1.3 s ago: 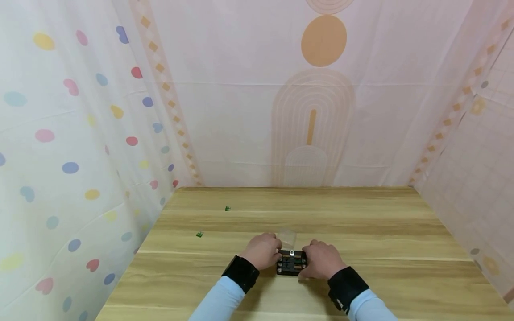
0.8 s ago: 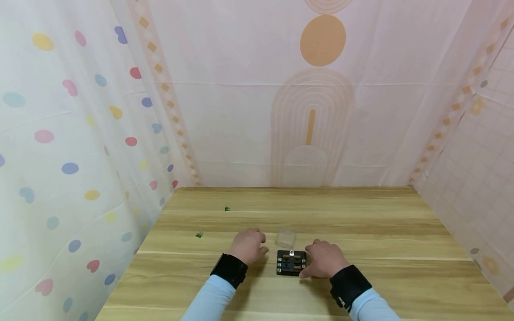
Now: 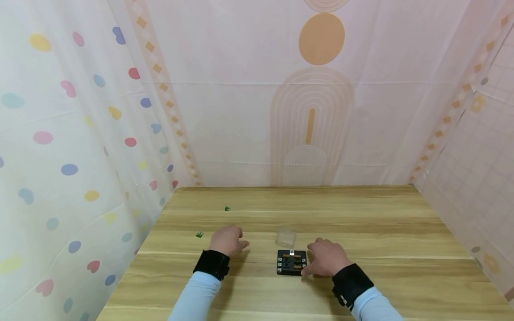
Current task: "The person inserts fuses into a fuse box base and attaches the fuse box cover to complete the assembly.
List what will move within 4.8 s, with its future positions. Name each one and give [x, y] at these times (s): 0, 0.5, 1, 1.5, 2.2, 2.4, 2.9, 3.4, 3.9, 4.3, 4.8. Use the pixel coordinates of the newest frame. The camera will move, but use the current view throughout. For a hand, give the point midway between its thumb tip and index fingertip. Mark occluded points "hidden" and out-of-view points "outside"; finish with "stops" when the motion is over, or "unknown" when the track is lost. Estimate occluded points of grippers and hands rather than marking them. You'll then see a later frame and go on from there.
left hand: [234, 240] [220, 236] [209, 233] [198, 230] [188, 234] stops

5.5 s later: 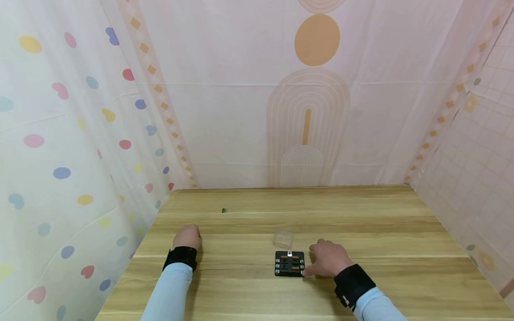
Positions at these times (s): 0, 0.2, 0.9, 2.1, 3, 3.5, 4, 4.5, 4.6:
green blade fuse: [201, 237] [201, 237] [205, 235] [223, 235] [234, 235] [241, 237] [248, 239] [255, 240] [256, 240]
left hand: [188, 238] [188, 238] [193, 238] [213, 235] [223, 237] [230, 237] [237, 238] [244, 240] [245, 241]

